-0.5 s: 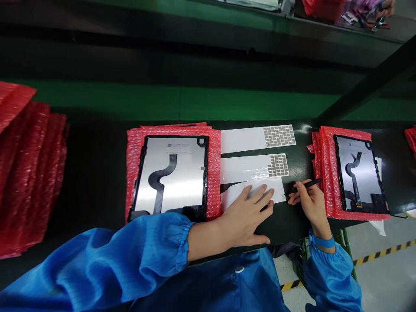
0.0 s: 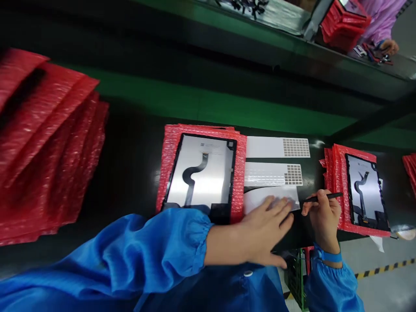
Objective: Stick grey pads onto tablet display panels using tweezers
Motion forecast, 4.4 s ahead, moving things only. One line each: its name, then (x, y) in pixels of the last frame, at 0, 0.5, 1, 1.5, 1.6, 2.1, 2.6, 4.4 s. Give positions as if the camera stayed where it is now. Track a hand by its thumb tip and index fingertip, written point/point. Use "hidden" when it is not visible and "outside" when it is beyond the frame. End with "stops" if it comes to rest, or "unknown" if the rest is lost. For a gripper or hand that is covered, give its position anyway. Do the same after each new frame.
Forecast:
black tweezers: (322, 198) (222, 152) (194, 143) (195, 144) (195, 143) (195, 144) (201, 142) (261, 165)
small grey adhesive pad: (298, 202) (186, 159) (165, 153) (168, 157) (168, 157) (171, 157) hidden hidden
left hand: (288, 264)/(291, 214) (211, 202)/(212, 173) (208, 198)/(214, 178) (205, 197)/(210, 181) (205, 197)/(210, 183) (208, 201)/(210, 183) (208, 208)/(209, 180) unknown
right hand: (318, 189)/(313, 196) (208, 142)/(219, 155) (179, 135)/(192, 150) (181, 136)/(193, 150) (180, 136)/(192, 150) (179, 138)/(193, 150) (186, 132)/(198, 147) (261, 158)/(257, 164)

